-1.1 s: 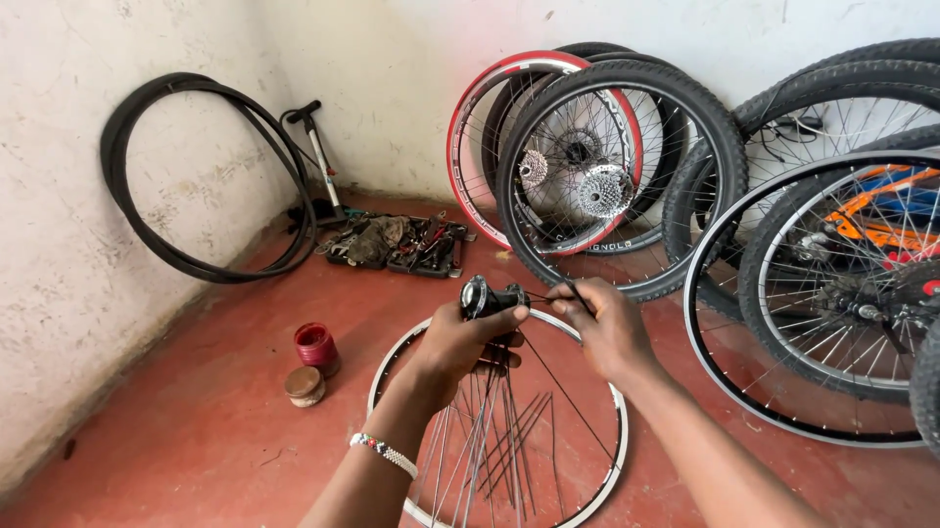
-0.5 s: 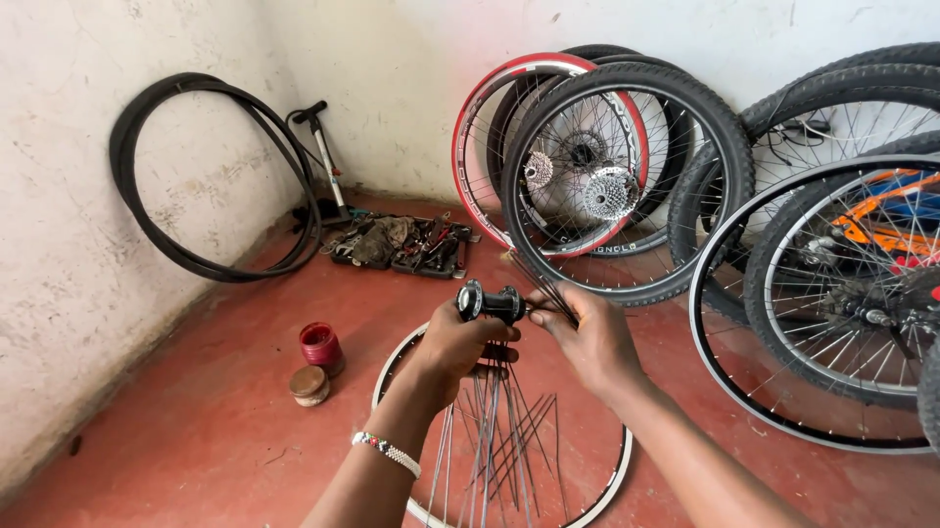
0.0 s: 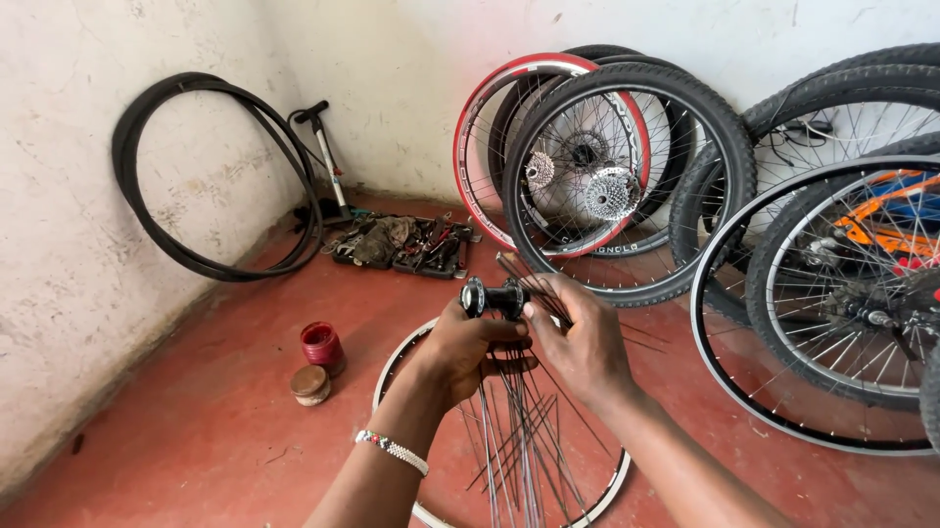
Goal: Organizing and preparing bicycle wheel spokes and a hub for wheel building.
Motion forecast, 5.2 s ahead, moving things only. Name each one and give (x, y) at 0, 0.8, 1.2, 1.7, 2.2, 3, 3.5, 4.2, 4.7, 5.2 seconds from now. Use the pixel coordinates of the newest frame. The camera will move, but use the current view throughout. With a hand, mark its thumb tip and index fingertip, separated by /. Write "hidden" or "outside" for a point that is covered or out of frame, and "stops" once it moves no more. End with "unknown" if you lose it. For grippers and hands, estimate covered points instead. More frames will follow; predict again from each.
black bicycle hub with dangling spokes: (493, 299) hidden hidden (516, 358) (511, 350) (501, 319) (506, 328) (508, 358) (513, 371) (524, 354)
bundle of black spokes: (549, 301) (496, 316) (494, 311) (510, 286) (566, 281) (566, 316) (553, 313) (546, 283) (589, 250) (627, 244)
left hand: (525, 328)/(509, 306) (530, 342)/(538, 330) (525, 339)/(531, 332) (543, 387)/(521, 367) (519, 390)/(518, 361) (517, 331)/(510, 331) (526, 347)/(517, 343) (528, 391)/(491, 358) (528, 409)/(488, 365) (528, 387)/(507, 381)
right hand: (529, 302)/(524, 282) (470, 319)/(469, 312) (466, 312)/(465, 310) (493, 281)/(483, 291) (559, 295)/(554, 320) (537, 340)/(536, 328) (522, 331)/(522, 314) (514, 282)/(508, 278) (560, 239)/(551, 239) (608, 222)/(600, 219)

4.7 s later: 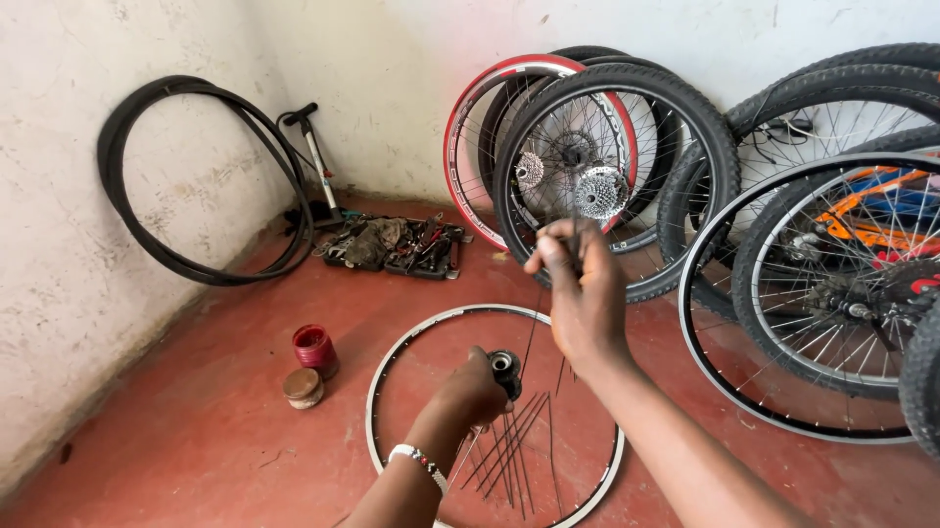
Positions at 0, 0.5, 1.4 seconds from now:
black bicycle hub with dangling spokes: (504, 371) (515, 353) (500, 322)
bundle of black spokes: (574, 249) (610, 243) (542, 311)
left hand: (519, 409)/(478, 365) (518, 386)/(498, 380) (516, 322)/(528, 341)
right hand: (546, 239)/(536, 240) (591, 221)/(583, 219) (530, 318)/(523, 334)

